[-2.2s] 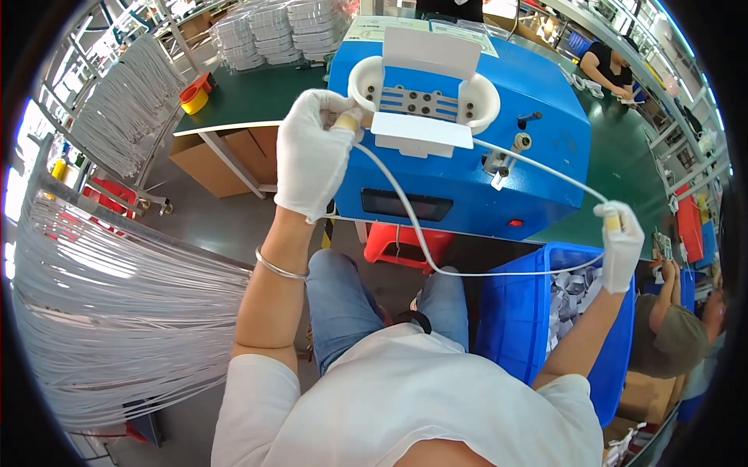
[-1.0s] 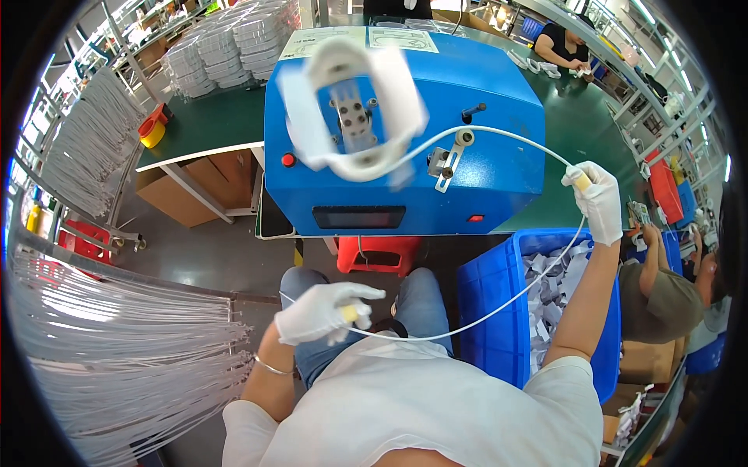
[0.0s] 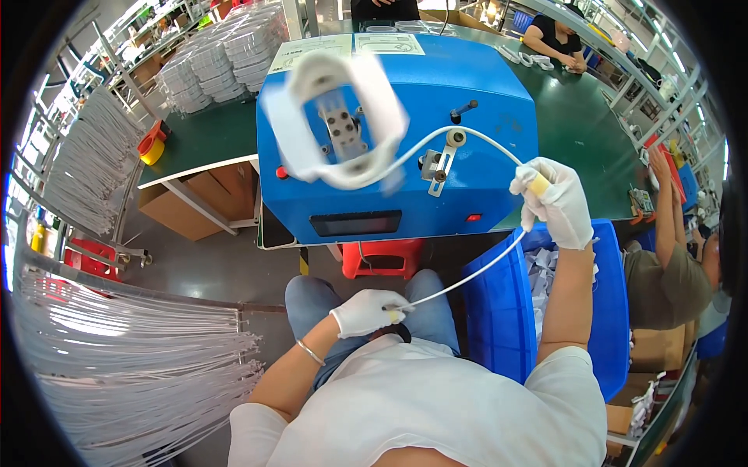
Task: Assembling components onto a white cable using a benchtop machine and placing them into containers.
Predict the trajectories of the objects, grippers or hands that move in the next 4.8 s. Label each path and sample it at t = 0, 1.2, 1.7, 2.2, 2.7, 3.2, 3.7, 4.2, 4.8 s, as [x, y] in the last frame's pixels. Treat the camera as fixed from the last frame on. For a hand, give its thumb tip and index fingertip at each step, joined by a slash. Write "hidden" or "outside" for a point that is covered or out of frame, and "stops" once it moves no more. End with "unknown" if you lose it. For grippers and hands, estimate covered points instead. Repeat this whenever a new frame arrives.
white cable: [392, 167] [276, 123] [407, 110] [398, 124] [400, 124] [333, 97] [416, 66] [580, 190] [580, 190]
white cardboard cable holder: [335, 117] [331, 124] [338, 124] [338, 126] [341, 126] [330, 126] [418, 109] [586, 187] [586, 187]
left hand: [400, 316]/[408, 308] [259, 92]/[276, 81] [311, 95]/[313, 85] [309, 99]/[311, 72] [315, 103]/[311, 83] [259, 150]/[256, 116] [347, 299]/[339, 133] [304, 253]/[294, 216] [418, 259]/[415, 246]
right hand: [522, 178]/[518, 180] [377, 73]/[359, 70] [354, 59]/[348, 60] [351, 75]/[341, 69] [324, 82]/[345, 82] [344, 97]/[339, 88] [473, 76]/[451, 60] [571, 242]/[570, 232] [575, 234]/[575, 226]

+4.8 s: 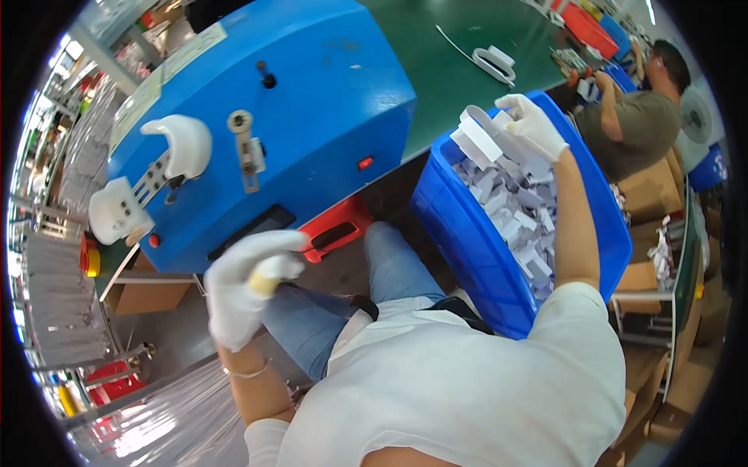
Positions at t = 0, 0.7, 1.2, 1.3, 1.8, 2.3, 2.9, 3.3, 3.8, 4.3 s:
white cardboard cable holder: [485, 137] [159, 167] [159, 170] [160, 169] [177, 145] [135, 187] stops
white cable: hidden hidden hidden hidden hidden hidden [184, 284] [293, 250] [336, 297] [368, 291]
left hand: [290, 261]/[294, 241] [91, 213]/[83, 197] [114, 229]/[128, 220] [151, 227]/[172, 224] [184, 229]/[196, 221] [92, 422]/[101, 442] [322, 303]/[310, 295] [127, 439]/[139, 440] [202, 271]/[235, 262] [131, 252]/[153, 244]
right hand: [505, 122]/[503, 114] [202, 121]/[212, 110] [161, 115]/[161, 92] [145, 118]/[144, 89] [158, 105]/[156, 101] [175, 152]/[145, 142] [143, 357]/[141, 333] [433, 112]/[370, 126] [328, 246]/[331, 233] [375, 172]/[376, 182]

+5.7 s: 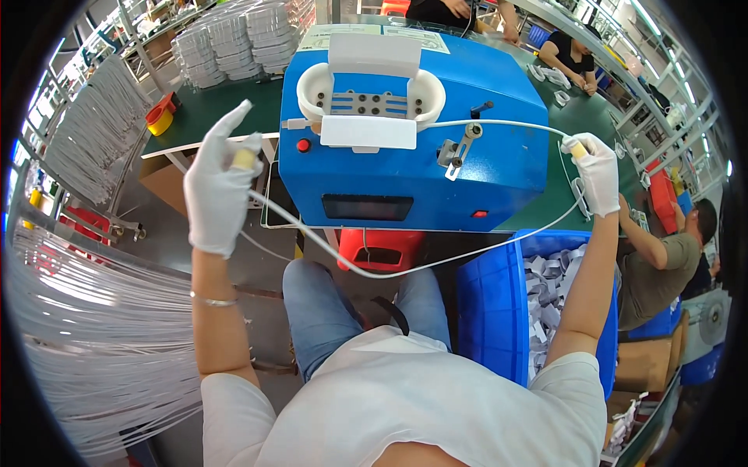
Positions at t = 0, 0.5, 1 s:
white cable: [514, 239] [559, 263] [511, 142]
left hand: [261, 141]/[249, 108] [367, 294]/[380, 282] [387, 304]/[393, 288]
right hand: [569, 141]/[564, 145] [578, 175]/[576, 185] [544, 166]/[541, 182]

